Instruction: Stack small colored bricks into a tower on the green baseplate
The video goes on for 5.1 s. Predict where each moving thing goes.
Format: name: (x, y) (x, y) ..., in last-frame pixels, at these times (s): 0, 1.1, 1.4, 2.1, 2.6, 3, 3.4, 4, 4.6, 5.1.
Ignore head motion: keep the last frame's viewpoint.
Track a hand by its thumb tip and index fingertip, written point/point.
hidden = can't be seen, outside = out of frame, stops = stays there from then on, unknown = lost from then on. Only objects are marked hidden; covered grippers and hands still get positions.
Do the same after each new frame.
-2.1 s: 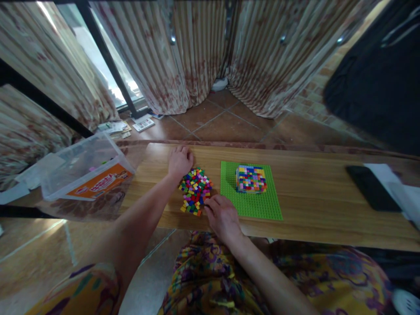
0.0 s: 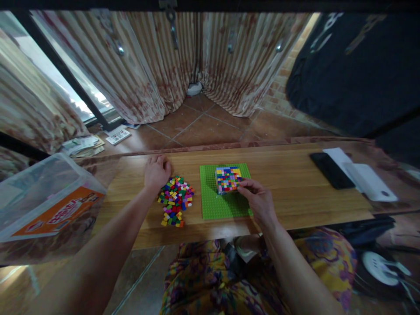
small lime green brick: hidden hidden (181, 225) (203, 207) (206, 204) (205, 201) (203, 199) (221, 198) (237, 197) (240, 188)
right hand: (238, 187)/(239, 185) (185, 230)/(184, 226) (182, 227)/(183, 227) (203, 210)/(199, 206) (207, 205)/(204, 203) (203, 202)/(203, 201) (203, 200)/(201, 200) (190, 197)/(186, 197) (236, 197)/(234, 193) (242, 189)/(240, 187)

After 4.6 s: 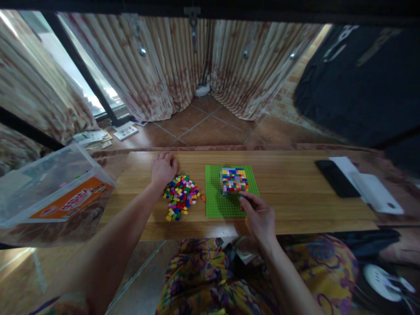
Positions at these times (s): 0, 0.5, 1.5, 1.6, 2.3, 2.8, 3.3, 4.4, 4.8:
small lime green brick: (241, 198) (245, 189) (245, 188) (245, 188) hidden hidden hidden hidden hidden
small red brick: hidden hidden hidden hidden hidden hidden (198, 196) (223, 203) (251, 189)
right hand: (241, 198)/(238, 194) (247, 190)/(245, 188) (245, 190)/(247, 187) (245, 190)/(248, 186) (203, 204)/(199, 200) (203, 199)/(199, 201) (201, 197)/(195, 196) (225, 205)/(220, 205) (252, 189)/(250, 189)

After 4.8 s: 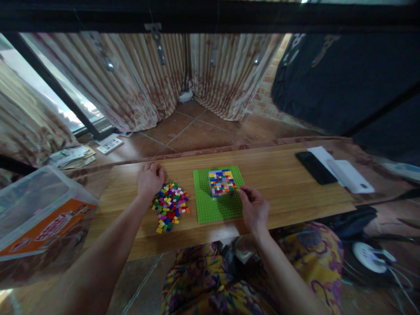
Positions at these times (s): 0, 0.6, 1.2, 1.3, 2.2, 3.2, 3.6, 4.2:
small yellow brick: hidden hidden hidden hidden hidden (165, 207) (204, 169) (209, 172)
left hand: (161, 170)/(161, 166) (161, 170)/(160, 166) (159, 168)/(160, 167) (157, 167)/(159, 167) (160, 226)/(154, 214) (168, 207)/(169, 204) (203, 171)/(207, 169) (206, 175)/(210, 171)
right hand: (239, 189)/(238, 189) (233, 187)/(235, 187) (249, 182)/(244, 189) (260, 182)/(254, 190) (282, 186)/(280, 186) stops

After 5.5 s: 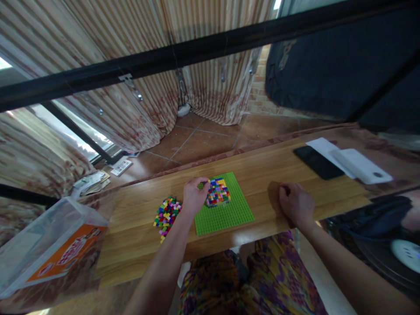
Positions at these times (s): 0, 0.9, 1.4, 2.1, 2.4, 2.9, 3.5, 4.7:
small orange brick: (187, 224) (187, 224) (187, 224) (187, 224) (187, 224) (188, 217) (207, 182) (208, 180)
left hand: (207, 183)/(210, 181) (209, 183)/(213, 182) (209, 183)/(213, 182) (181, 207)/(185, 201) (182, 229)/(186, 222) (187, 217)/(190, 215) (205, 184)/(208, 182) (206, 179)/(211, 182)

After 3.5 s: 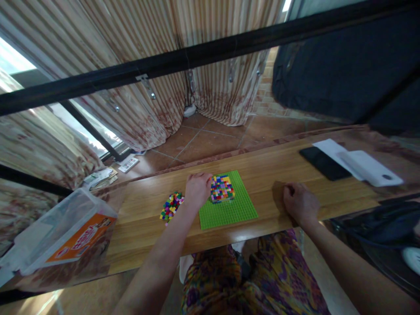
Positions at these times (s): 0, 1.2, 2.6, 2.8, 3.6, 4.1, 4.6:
left hand: (210, 181)/(213, 179) (211, 176)/(216, 179) (197, 181)/(200, 182) (180, 199)/(185, 196) (176, 211)/(183, 208) (182, 212)/(187, 207) (183, 202)/(184, 203)

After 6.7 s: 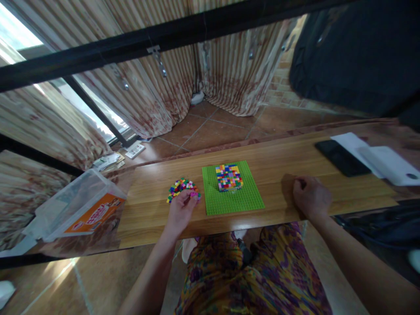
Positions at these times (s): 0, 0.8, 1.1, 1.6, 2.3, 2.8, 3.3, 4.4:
small yellow brick: hidden hidden hidden hidden hidden hidden (193, 186) (220, 168)
left hand: (202, 195)/(197, 198) (193, 193)/(191, 192) (190, 195)/(189, 189) (196, 196)/(194, 194) (190, 196)/(192, 196) (188, 192)/(188, 193) (197, 186)/(195, 182) (222, 170)/(221, 161)

